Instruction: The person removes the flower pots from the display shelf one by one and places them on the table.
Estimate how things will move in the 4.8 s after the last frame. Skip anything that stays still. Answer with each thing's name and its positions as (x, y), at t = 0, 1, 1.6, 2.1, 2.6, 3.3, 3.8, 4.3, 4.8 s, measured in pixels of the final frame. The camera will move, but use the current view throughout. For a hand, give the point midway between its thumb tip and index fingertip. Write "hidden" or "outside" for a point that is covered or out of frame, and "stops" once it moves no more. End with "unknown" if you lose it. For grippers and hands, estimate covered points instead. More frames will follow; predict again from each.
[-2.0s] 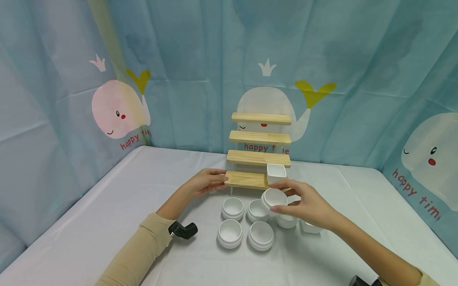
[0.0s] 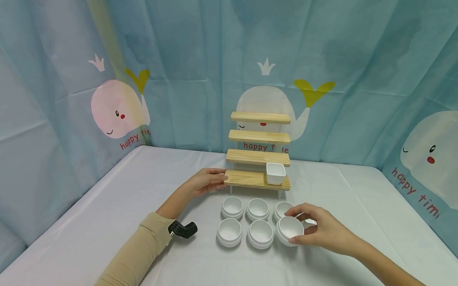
right hand: (284, 230) (283, 237) (283, 240) (283, 239) (285, 234) (290, 223) (291, 217) (292, 207) (291, 194)

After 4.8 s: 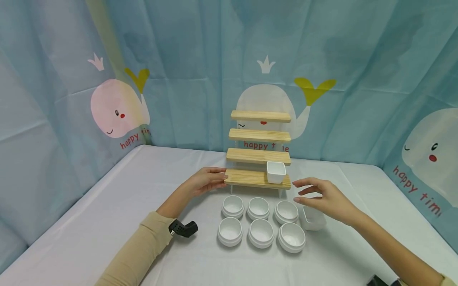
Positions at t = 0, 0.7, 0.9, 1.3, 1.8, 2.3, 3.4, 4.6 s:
right hand: (291, 193) (287, 180) (285, 178) (283, 173) (281, 170) (276, 169) (277, 173) (281, 176)

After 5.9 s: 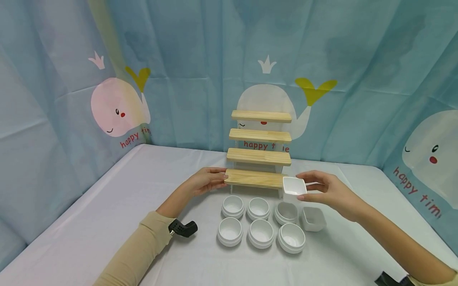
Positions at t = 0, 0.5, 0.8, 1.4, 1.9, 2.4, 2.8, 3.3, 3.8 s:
square white flower pot: (294, 190) (301, 198) (306, 201) (316, 212) (322, 220) (324, 230) (323, 234) (323, 238) hidden
right hand: (294, 188) (302, 195) (308, 199) (318, 210) (325, 219) (326, 229) (325, 234) (326, 238) unknown

